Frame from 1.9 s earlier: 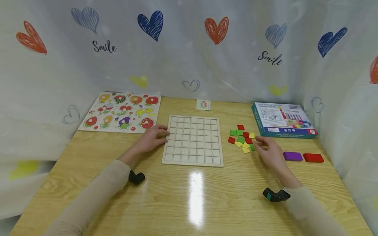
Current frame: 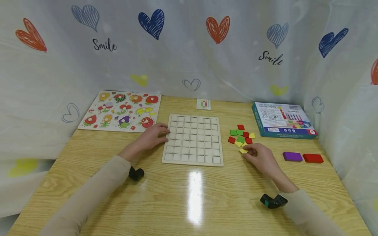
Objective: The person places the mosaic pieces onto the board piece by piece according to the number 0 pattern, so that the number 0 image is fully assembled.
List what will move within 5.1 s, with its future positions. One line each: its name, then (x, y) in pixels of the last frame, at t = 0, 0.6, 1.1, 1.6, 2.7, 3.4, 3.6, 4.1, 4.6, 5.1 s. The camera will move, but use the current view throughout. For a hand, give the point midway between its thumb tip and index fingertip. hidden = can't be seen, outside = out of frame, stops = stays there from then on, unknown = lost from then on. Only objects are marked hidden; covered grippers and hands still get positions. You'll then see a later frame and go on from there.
yellow quarter-circle mosaic piece: (243, 151) (236, 142) (216, 127) (193, 120) (187, 126) stops
right hand: (243, 153) (235, 144) (213, 128) (191, 120) (186, 125) (186, 125) (186, 124) (213, 126) (247, 137) (236, 140)

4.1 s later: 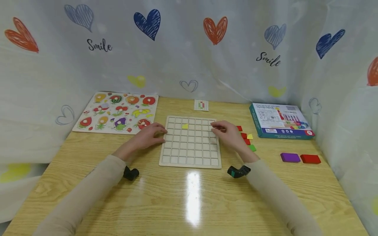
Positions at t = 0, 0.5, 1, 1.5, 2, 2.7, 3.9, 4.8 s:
red square mosaic piece: (229, 142) (229, 142) (229, 142) (229, 141) (229, 142) (229, 135) (200, 126) (192, 127)
right hand: (210, 127) (245, 139) (234, 141) (230, 141) (227, 142) (227, 136) (198, 127) (190, 126)

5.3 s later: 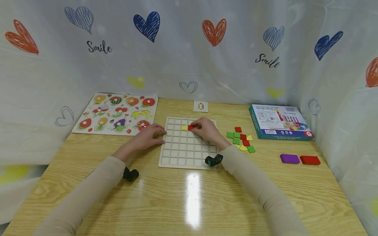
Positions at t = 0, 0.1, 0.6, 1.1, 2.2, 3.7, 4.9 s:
yellow quarter-circle mosaic piece: hidden (237, 146) (237, 146) hidden (236, 149) (219, 134) (198, 128)
right hand: (190, 127) (190, 127) (192, 126) (225, 129) (233, 150) (216, 134) (195, 127)

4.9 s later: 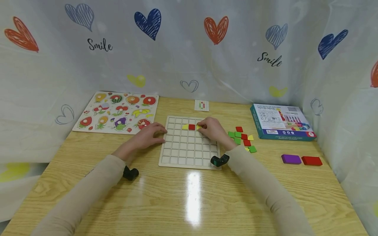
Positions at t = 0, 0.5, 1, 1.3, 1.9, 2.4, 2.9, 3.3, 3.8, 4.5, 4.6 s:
right hand: (196, 127) (196, 127) (195, 127) (195, 127) (195, 127) (207, 126) (241, 137) (258, 144) (249, 142) (246, 142) (246, 142)

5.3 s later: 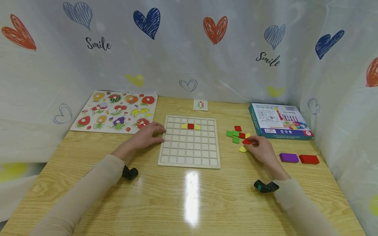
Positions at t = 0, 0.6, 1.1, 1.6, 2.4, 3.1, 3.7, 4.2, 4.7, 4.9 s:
red square mosaic piece: (247, 142) (243, 139) (227, 134) (203, 132) (197, 132) stops
right hand: (245, 143) (243, 139) (225, 135) (201, 132) (196, 132) (196, 133) (202, 130) (234, 128) (242, 133) (242, 133)

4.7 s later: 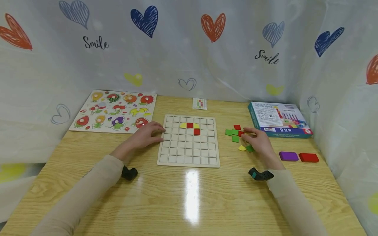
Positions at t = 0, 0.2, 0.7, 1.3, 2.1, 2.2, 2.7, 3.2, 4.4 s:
red square mosaic piece: (241, 134) (241, 134) (241, 134) (241, 133) (240, 131) (238, 132) (222, 135) (203, 138) (196, 138)
right hand: (242, 132) (242, 132) (240, 133) (239, 134) (238, 132) (236, 131) (221, 135) (202, 139) (195, 139)

